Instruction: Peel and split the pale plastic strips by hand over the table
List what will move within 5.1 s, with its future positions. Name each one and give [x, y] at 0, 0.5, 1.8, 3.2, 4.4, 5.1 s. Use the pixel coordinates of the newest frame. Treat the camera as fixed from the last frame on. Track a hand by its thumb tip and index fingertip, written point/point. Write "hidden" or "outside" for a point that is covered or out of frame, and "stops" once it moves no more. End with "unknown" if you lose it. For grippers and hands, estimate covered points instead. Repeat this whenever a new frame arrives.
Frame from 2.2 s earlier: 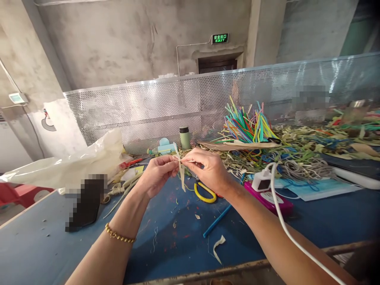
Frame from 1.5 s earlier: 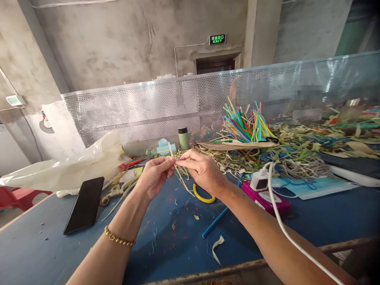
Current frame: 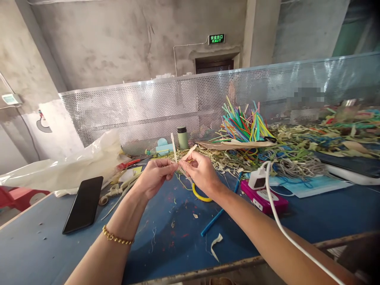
pale knotted plastic strip: [178, 162] [179, 162] [176, 167] [176, 170] [176, 165] [176, 166]
left hand: [181, 165]/[175, 173] [182, 167]/[176, 176] [176, 168]/[174, 175] [182, 179]/[177, 184] [180, 169]/[175, 176] [181, 173]/[177, 177]
right hand: [180, 161]/[184, 164] [180, 163]/[183, 165] [183, 172]/[183, 173] [175, 171]/[178, 172] [195, 148]/[198, 147] [178, 166]/[176, 167]

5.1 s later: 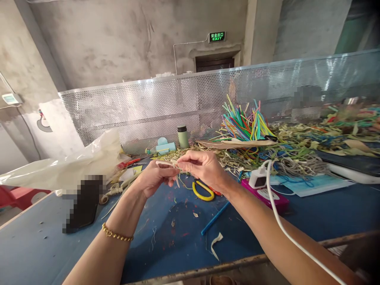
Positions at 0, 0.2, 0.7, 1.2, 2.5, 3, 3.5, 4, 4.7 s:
pale knotted plastic strip: [176, 165] [177, 165] [178, 166] [179, 168] [174, 192] [171, 201] [173, 191] [176, 203] [172, 178]
left hand: [181, 172]/[178, 176] [181, 173]/[178, 176] [182, 173]/[177, 177] [183, 175]/[176, 179] [173, 190]/[172, 193] [171, 201]/[173, 199] [177, 191]/[174, 193] [173, 196]/[170, 196] [179, 181]/[172, 187]
right hand: [178, 165]/[176, 166] [178, 166]/[176, 170] [186, 164]/[189, 170] [182, 168]/[185, 173] [174, 183]/[174, 189] [174, 191]/[171, 194] [167, 181]/[167, 181] [174, 185]/[178, 192] [177, 164]/[177, 169]

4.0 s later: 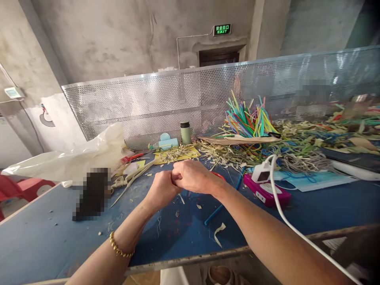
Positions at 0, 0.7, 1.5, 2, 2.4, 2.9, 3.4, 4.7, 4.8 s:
pale knotted plastic strip: [180, 196] [176, 171] [178, 171] [173, 168] [171, 165] [170, 167] [170, 167] [171, 165] [175, 166]
left hand: [177, 189]/[174, 189] [183, 174]/[176, 180] [183, 176]/[180, 180] [176, 170]/[174, 175] [176, 168]/[170, 176] [173, 167]/[166, 173] [175, 168]/[169, 175] [175, 165]/[172, 170] [176, 168]/[173, 171]
right hand: [178, 178]/[182, 185] [181, 158]/[181, 163] [179, 164]/[183, 172] [176, 167]/[185, 175] [172, 176]/[179, 185] [179, 181]/[181, 188] [175, 175]/[183, 183] [163, 188]/[166, 199] [163, 183]/[171, 195]

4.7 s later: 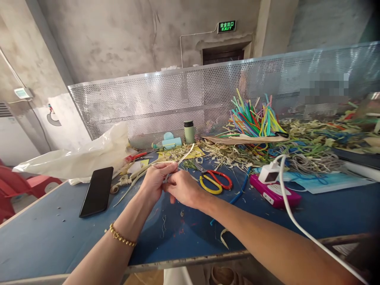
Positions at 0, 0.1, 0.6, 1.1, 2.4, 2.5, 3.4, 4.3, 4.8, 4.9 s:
left hand: [181, 165]/[177, 170] [182, 167]/[178, 170] [189, 177]/[184, 178] [186, 173]/[184, 176] [184, 171]/[182, 177] [184, 171]/[182, 176] [179, 169]/[178, 175] stops
right hand: [168, 188]/[172, 199] [168, 182]/[176, 194] [183, 166]/[185, 172] [177, 168]/[183, 169] [182, 168]/[187, 178] [184, 171]/[188, 180] [180, 171]/[182, 172] [178, 162]/[180, 166] stops

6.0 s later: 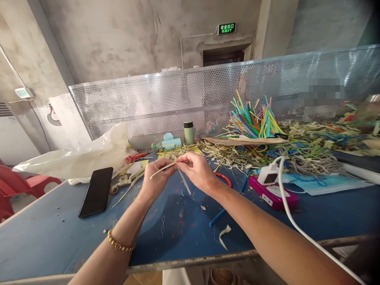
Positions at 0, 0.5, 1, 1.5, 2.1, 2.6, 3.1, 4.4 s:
left hand: [179, 167]/[177, 168] [177, 167]/[176, 167] [179, 168]/[175, 167] [183, 165]/[178, 175] [184, 170]/[182, 175] [183, 172]/[182, 176] [180, 166]/[177, 170] [177, 165]/[177, 171]
right hand: [177, 164]/[177, 164] [179, 168]/[179, 167] [180, 164]/[180, 165] [178, 162]/[177, 162] [178, 163]/[180, 166] [177, 164]/[180, 166] [182, 156]/[184, 162] [180, 164]/[179, 167]

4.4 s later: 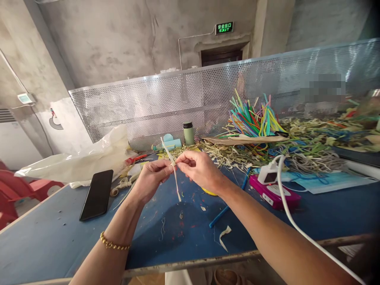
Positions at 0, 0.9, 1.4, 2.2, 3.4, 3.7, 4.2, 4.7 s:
left hand: [175, 167]/[175, 172] [179, 176]/[182, 179] [178, 171]/[177, 178] [176, 168]/[173, 173] [172, 167]/[167, 174] [172, 168]/[164, 174] [175, 168]/[172, 171] [175, 167]/[173, 172]
right hand: [178, 165]/[177, 168] [175, 163]/[178, 166] [176, 165]/[179, 171] [178, 167]/[179, 170] [178, 161]/[177, 168] [177, 169]/[179, 173] [180, 174]/[186, 176] [179, 173]/[184, 175]

